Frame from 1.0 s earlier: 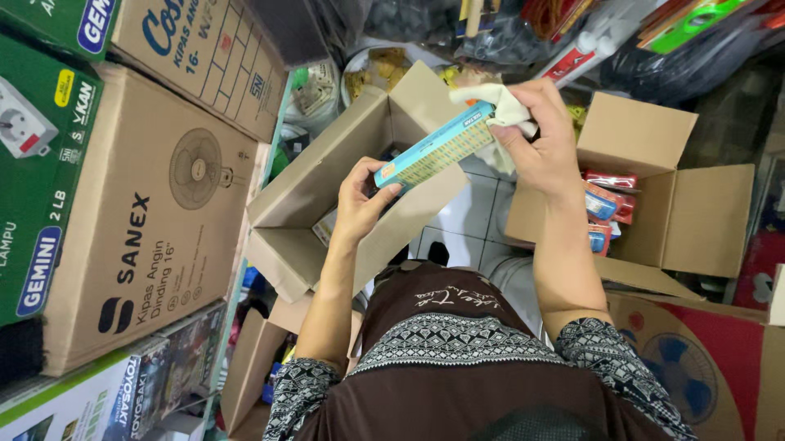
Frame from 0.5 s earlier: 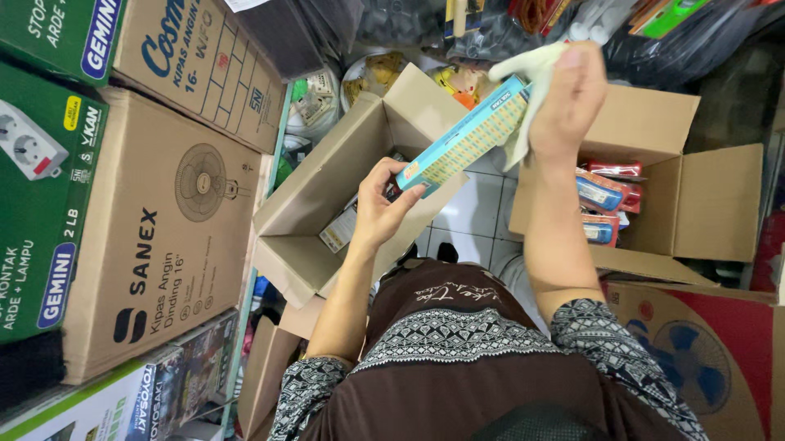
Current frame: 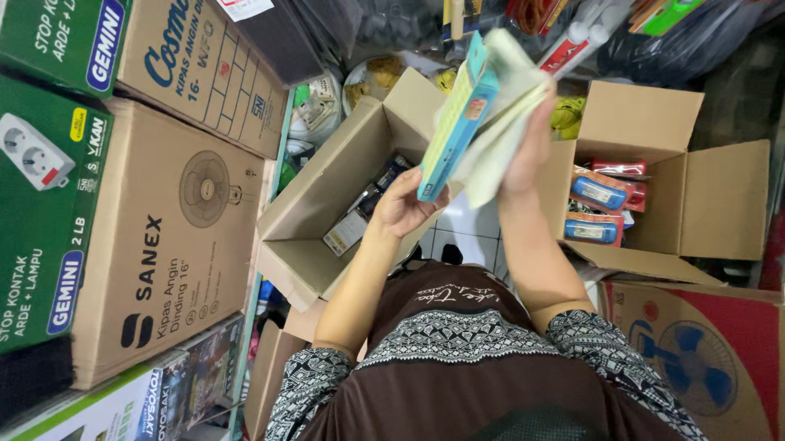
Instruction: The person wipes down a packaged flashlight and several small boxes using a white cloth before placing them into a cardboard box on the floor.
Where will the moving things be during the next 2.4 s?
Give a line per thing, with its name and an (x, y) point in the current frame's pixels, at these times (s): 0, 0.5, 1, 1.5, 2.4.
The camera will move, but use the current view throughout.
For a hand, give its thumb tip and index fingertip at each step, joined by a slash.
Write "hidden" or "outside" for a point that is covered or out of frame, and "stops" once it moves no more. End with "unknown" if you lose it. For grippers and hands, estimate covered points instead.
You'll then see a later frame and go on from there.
small turquoise box: (457, 119) (473, 134) (452, 135) (451, 145) (451, 180)
white cloth: (505, 116) (493, 115) (522, 107) (475, 145) (459, 123)
left hand: (415, 174)/(436, 173) (463, 189)/(448, 137) (434, 193)/(443, 141) (448, 182)/(433, 139) (411, 191)/(449, 195)
right hand: (556, 103)/(531, 66) (500, 136)/(515, 98) (552, 98)/(540, 88) (488, 125)/(475, 93) (492, 132)/(473, 104)

